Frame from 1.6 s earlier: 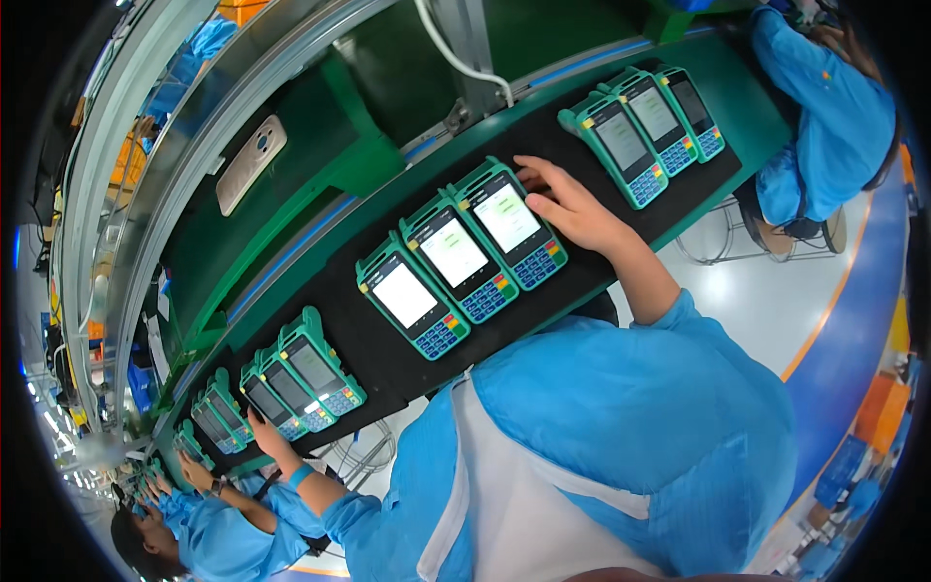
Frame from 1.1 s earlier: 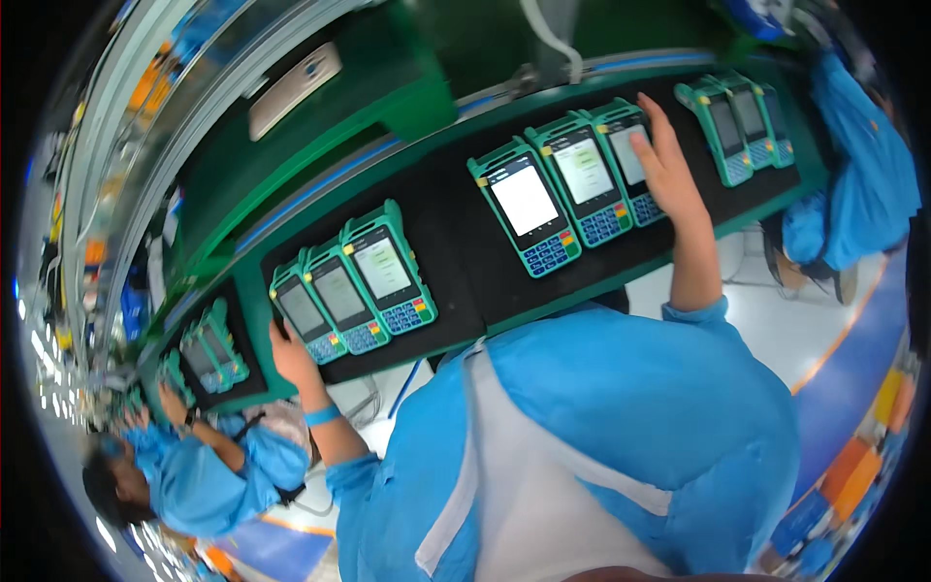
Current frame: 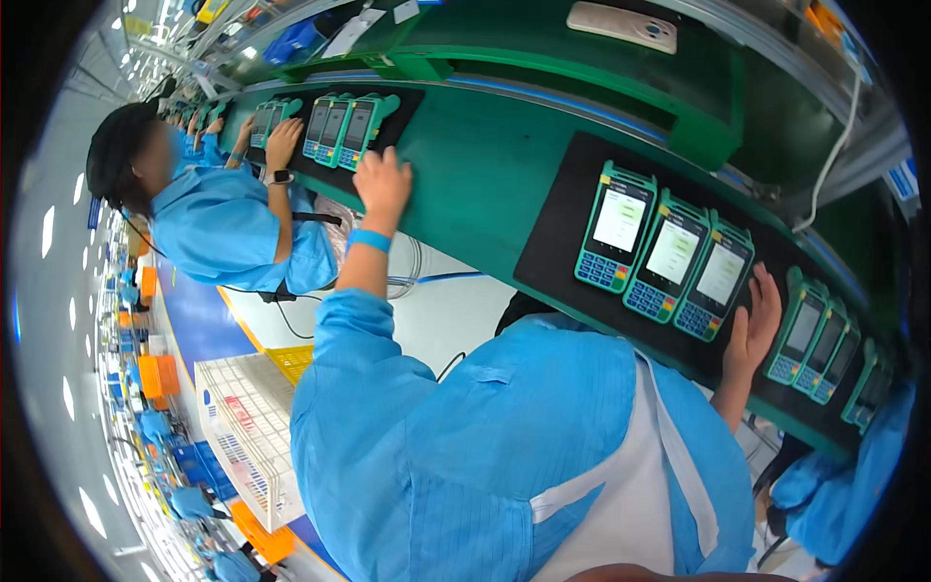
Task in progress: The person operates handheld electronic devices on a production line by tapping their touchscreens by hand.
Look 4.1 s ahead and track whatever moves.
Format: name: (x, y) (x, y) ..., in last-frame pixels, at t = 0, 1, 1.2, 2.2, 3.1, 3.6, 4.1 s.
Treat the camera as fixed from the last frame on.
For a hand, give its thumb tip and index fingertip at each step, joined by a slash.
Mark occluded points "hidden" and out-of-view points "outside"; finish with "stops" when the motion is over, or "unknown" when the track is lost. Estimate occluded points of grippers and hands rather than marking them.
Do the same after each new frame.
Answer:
black tray with three green terminals: (337, 131) (453, 169) stops
left hand: (407, 166)/(389, 150) (539, 242)/(539, 236) (534, 234)/(536, 215) (425, 185)/(415, 166) (419, 159)/(419, 141) (451, 174)/(461, 152) (499, 188)/(513, 164)
right hand: (743, 307)/(766, 274) (765, 301)/(781, 273) (760, 290)/(771, 264) (784, 306)/(766, 262) (753, 290)/(769, 261) stops

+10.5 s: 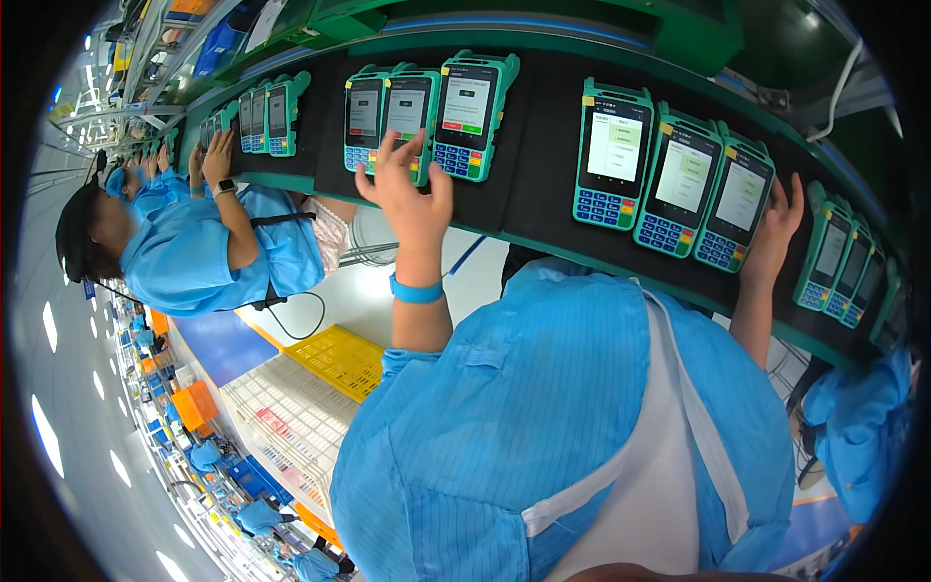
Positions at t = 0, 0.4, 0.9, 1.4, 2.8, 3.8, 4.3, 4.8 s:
black tray with three green terminals: (679, 183) (679, 183) (679, 183) (679, 183) (659, 177) (698, 191) stops
black tray with three green terminals: (409, 122) (409, 122) (409, 122) (409, 122) (390, 122) (485, 136) stops
left hand: (434, 164)/(417, 145) (452, 166)/(436, 141) (377, 146)/(352, 128) (374, 130)/(356, 114) (325, 106)/(314, 106) (388, 128)/(374, 116) (436, 113)/(422, 92) (436, 110)/(419, 93)
right hand: (775, 207)/(794, 178) (775, 207)/(795, 178) (776, 206)/(795, 178) (774, 206)/(794, 178) (745, 212)/(786, 182) (565, 174)/(600, 121) (547, 144)/(587, 96) (542, 149)/(592, 99)

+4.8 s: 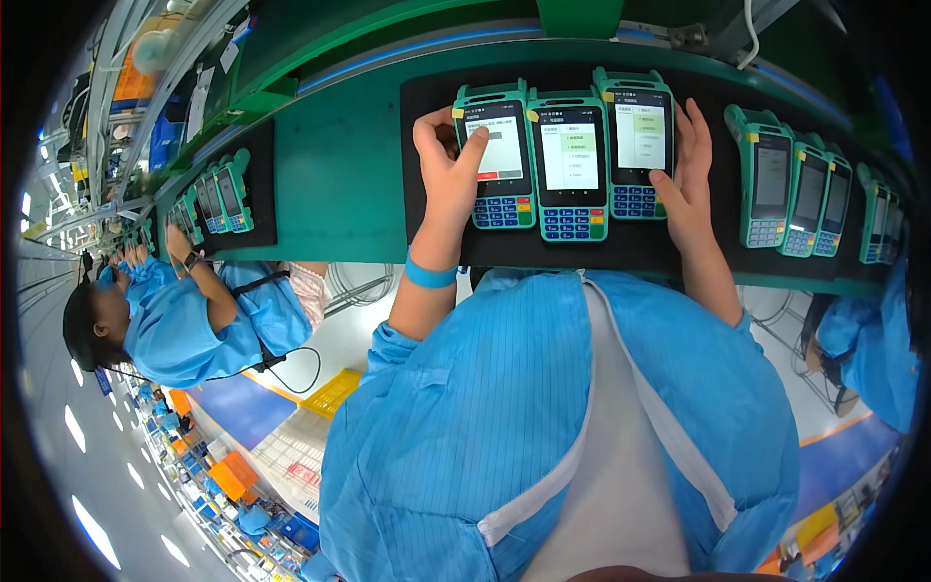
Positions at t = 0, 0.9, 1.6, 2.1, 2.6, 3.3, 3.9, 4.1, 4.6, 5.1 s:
black tray with three green terminals: (221, 196) (221, 196) (221, 196) (240, 192) (291, 179) stops
left hand: (487, 134)/(456, 114) (489, 135)/(455, 112) (479, 131)/(456, 110) (336, 187)/(312, 175) (405, 185)/(398, 183) (322, 201)/(304, 185) (283, 207)/(274, 189) (275, 204)/(270, 187) (268, 188)/(264, 168) (281, 185)/(277, 161)
right hand: (653, 171)/(689, 102) (650, 194)/(685, 112) (649, 190)/(686, 109) (649, 184)/(684, 107) (651, 184)/(685, 106) (652, 180)/(688, 106) stops

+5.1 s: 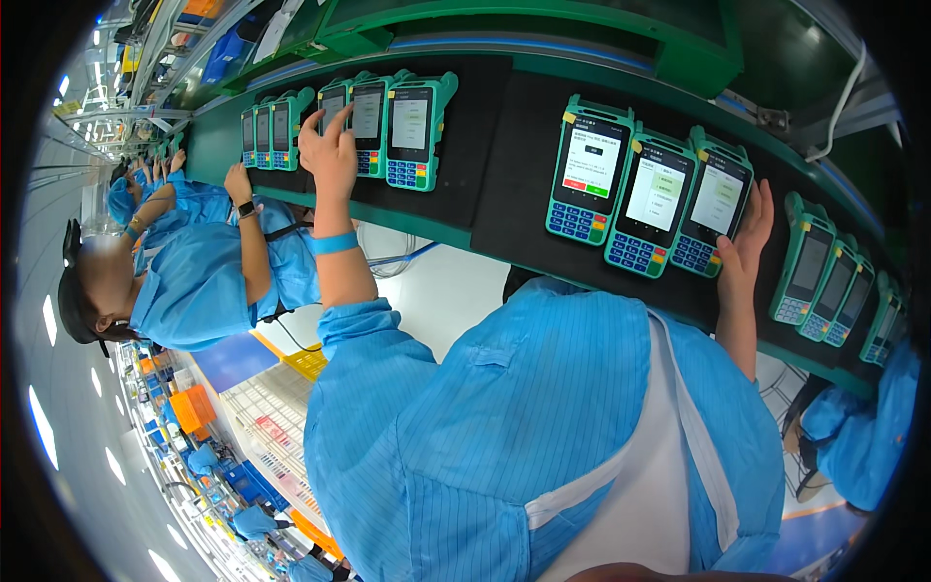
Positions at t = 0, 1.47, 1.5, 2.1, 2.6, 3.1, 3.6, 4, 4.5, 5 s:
black tray with three green terminals: (652, 202) (652, 202) (652, 202) (652, 202) (645, 200) (635, 196) (626, 191) (627, 192) (654, 200) (654, 200)
left hand: (345, 134)/(349, 109) (544, 184)/(512, 122) (557, 186)/(524, 123) (586, 186)/(546, 119) (474, 216)/(440, 197) (447, 180)/(440, 190) (486, 129)/(472, 100) (484, 134)/(467, 104) (506, 150)/(499, 121) (506, 153)/(488, 130)

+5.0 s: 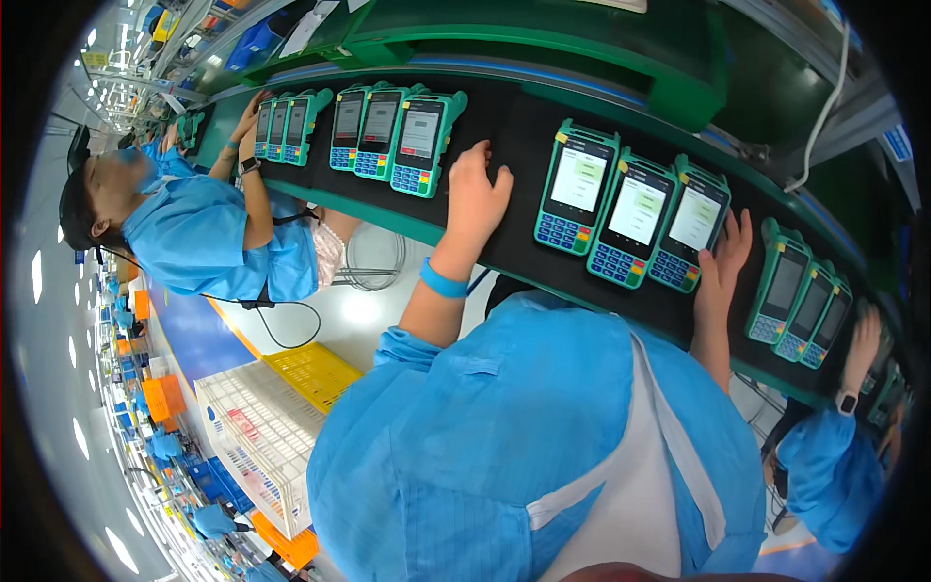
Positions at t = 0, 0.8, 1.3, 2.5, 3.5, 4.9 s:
black tray with three green terminals: (634, 218) (624, 215) (626, 218) (808, 317) stops
black tray with three green terminals: (381, 132) (381, 132) (381, 132) (381, 132) (428, 141) (590, 202)
left hand: (502, 170)/(489, 147) (480, 153)/(476, 152) (495, 143)/(471, 133) (701, 249)/(690, 222) (539, 178)/(542, 150) (532, 195)/(503, 151)
right hand: (702, 250)/(745, 210) (682, 276)/(727, 219) (689, 292)/(729, 244) (815, 361)/(843, 357) (759, 296)/(794, 278) (663, 248)/(708, 187)

